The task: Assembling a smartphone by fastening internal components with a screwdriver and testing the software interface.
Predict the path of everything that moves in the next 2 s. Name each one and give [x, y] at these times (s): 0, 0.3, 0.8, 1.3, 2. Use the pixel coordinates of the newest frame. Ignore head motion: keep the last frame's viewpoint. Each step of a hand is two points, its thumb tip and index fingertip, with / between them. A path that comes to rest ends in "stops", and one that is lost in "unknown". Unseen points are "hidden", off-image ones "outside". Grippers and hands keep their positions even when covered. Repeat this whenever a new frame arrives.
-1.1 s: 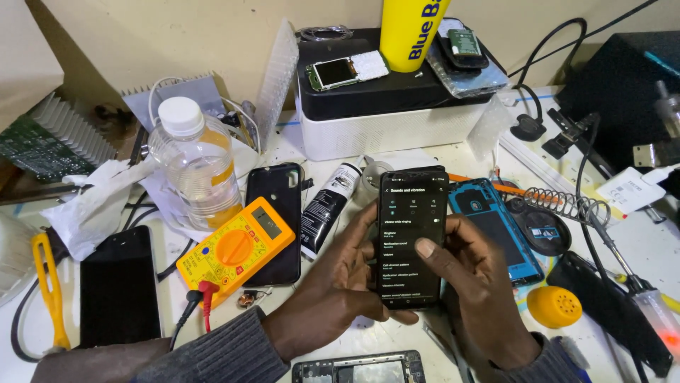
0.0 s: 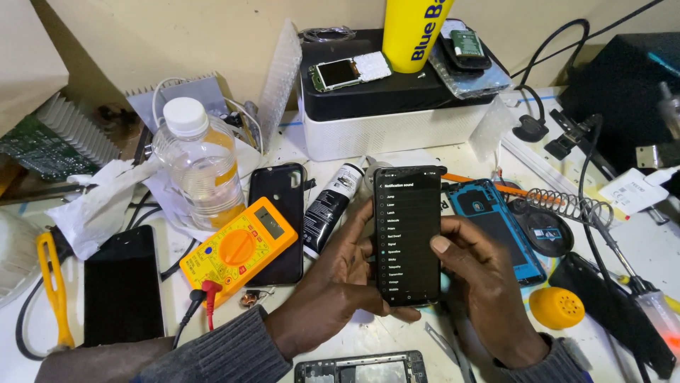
right hand: [434, 239]/[418, 237] [422, 249]/[421, 238] [428, 242]/[424, 242] [434, 238]/[421, 239] [428, 245]/[419, 239]

